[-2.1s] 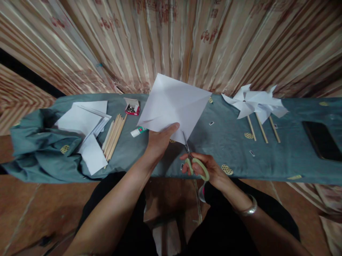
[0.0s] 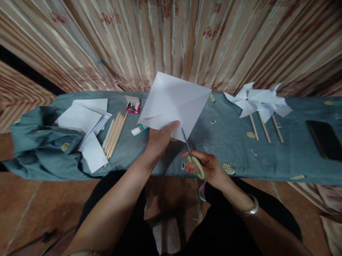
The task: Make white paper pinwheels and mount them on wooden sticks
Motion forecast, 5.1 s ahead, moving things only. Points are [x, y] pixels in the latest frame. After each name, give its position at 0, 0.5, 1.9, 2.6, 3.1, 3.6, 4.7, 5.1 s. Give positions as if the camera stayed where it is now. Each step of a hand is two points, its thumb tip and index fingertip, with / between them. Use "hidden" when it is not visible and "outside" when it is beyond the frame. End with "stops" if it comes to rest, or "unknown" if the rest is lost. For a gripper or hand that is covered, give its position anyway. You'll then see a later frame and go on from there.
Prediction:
white square paper sheet: [175, 107] [177, 107] [179, 112] [183, 115] [184, 116] [185, 117] stops
left hand: [181, 120]/[172, 109] [181, 121]/[173, 109] [182, 127]/[176, 119] [184, 131]/[180, 126] [187, 133]/[180, 126] [187, 133]/[183, 131] stops
right hand: [185, 165]/[182, 158] [186, 165]/[182, 159] [186, 163]/[184, 158] [190, 160]/[184, 155] [188, 162]/[185, 157] [189, 159]/[192, 163] stops

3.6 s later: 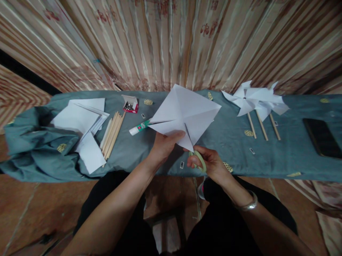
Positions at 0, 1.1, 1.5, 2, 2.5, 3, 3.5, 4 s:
white square paper sheet: [183, 117] [184, 119] [183, 118] [178, 115] [189, 123] [201, 135] [191, 124] [173, 106]
green-handled scissors: [194, 150] [194, 150] [194, 149] [192, 155] [233, 130] [231, 130] [222, 129] [199, 153]
left hand: [185, 133]/[181, 130] [187, 135]/[181, 130] [186, 134]/[180, 129] [180, 130]/[173, 120] [184, 140]/[180, 131] [192, 141]/[190, 144] [199, 139]/[192, 129] [179, 120]/[173, 113]
right hand: [188, 159]/[191, 162] [187, 158]/[191, 162] [186, 158]/[190, 161] [189, 160]/[184, 160] [227, 132]/[221, 135] [215, 138]/[217, 135] [206, 132]/[210, 134] [201, 162]/[190, 158]

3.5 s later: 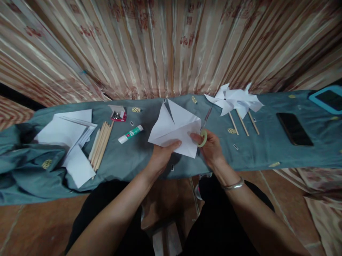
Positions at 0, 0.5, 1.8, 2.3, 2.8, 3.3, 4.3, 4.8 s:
white square paper sheet: [175, 129] [157, 113] [161, 117] [160, 117] [163, 118] [163, 119] [167, 121] [169, 122]
green-handled scissors: [204, 130] [185, 155] [184, 156] [184, 156] [184, 156] [184, 156] stops
left hand: [184, 142]/[177, 133] [163, 126]/[158, 120] [167, 130]/[159, 122] [166, 130]/[159, 121] [167, 131]/[161, 120] [168, 131]/[161, 120] [171, 135]/[166, 130] [173, 137]/[168, 132]
right hand: [190, 134]/[195, 136] [185, 163]/[177, 160] [182, 166]/[177, 163] [180, 168]/[178, 163] [180, 167]/[178, 163] [179, 167]/[178, 162] [179, 166]/[179, 160] [178, 166]/[177, 158]

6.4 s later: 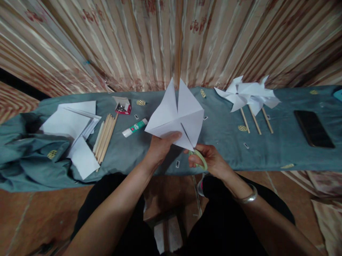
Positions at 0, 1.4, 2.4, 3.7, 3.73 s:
white square paper sheet: [177, 117] [184, 128] [188, 123] [170, 112] [170, 112]
green-handled scissors: [194, 149] [231, 125] [215, 125] [191, 153] [191, 153]
left hand: [182, 134]/[176, 128] [178, 140]/[175, 133] [178, 126]/[185, 127] [174, 127]/[170, 126] [174, 127]/[170, 126]
right hand: [186, 161]/[186, 156] [217, 132]/[216, 127] [199, 129]/[203, 127] [184, 161]/[182, 160] [184, 161]/[182, 161]

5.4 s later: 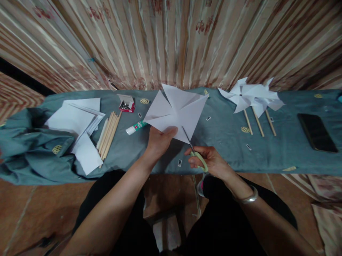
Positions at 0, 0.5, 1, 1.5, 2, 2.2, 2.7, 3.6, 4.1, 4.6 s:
white square paper sheet: hidden [179, 115] [181, 118] [182, 119] [183, 120] [182, 120] [181, 120] [176, 128] [177, 133] [174, 133]
green-handled scissors: [193, 151] [194, 150] [194, 150] [194, 149] [195, 149] [195, 150] [195, 149] [220, 138] [220, 133] [217, 132]
right hand: [185, 163]/[187, 157] [186, 162]/[186, 157] [186, 162]/[187, 157] [186, 160]/[188, 158] [186, 160]/[196, 161] [186, 160]/[196, 161] [185, 159]/[199, 161] [218, 144]/[224, 138] [220, 139]/[227, 133] [218, 138]/[226, 134]

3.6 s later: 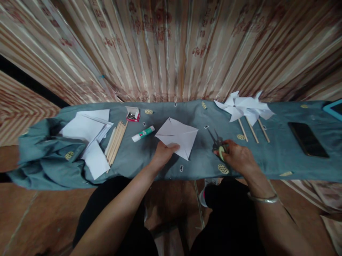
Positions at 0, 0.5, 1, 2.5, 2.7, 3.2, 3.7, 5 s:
green and white glue stick: [143, 134] [143, 134] [145, 133] [182, 138] [188, 135] [193, 132] [187, 132] [184, 131]
white glue stick cap: [135, 138] [135, 138] hidden [162, 144] [150, 138] [149, 136] stops
left hand: [180, 146]/[176, 138] [176, 145]/[172, 148] [144, 139]/[143, 129] [167, 148]/[166, 141] [153, 140]/[154, 133] [151, 138]/[157, 126] [183, 155]/[182, 145] [184, 157]/[183, 146]
right hand: [217, 150]/[222, 145] [219, 145]/[225, 140] [217, 145]/[224, 141] [185, 133]/[184, 135] [192, 128]/[189, 133] [189, 130]/[191, 132] [182, 130]/[186, 132] [177, 132]/[182, 132]

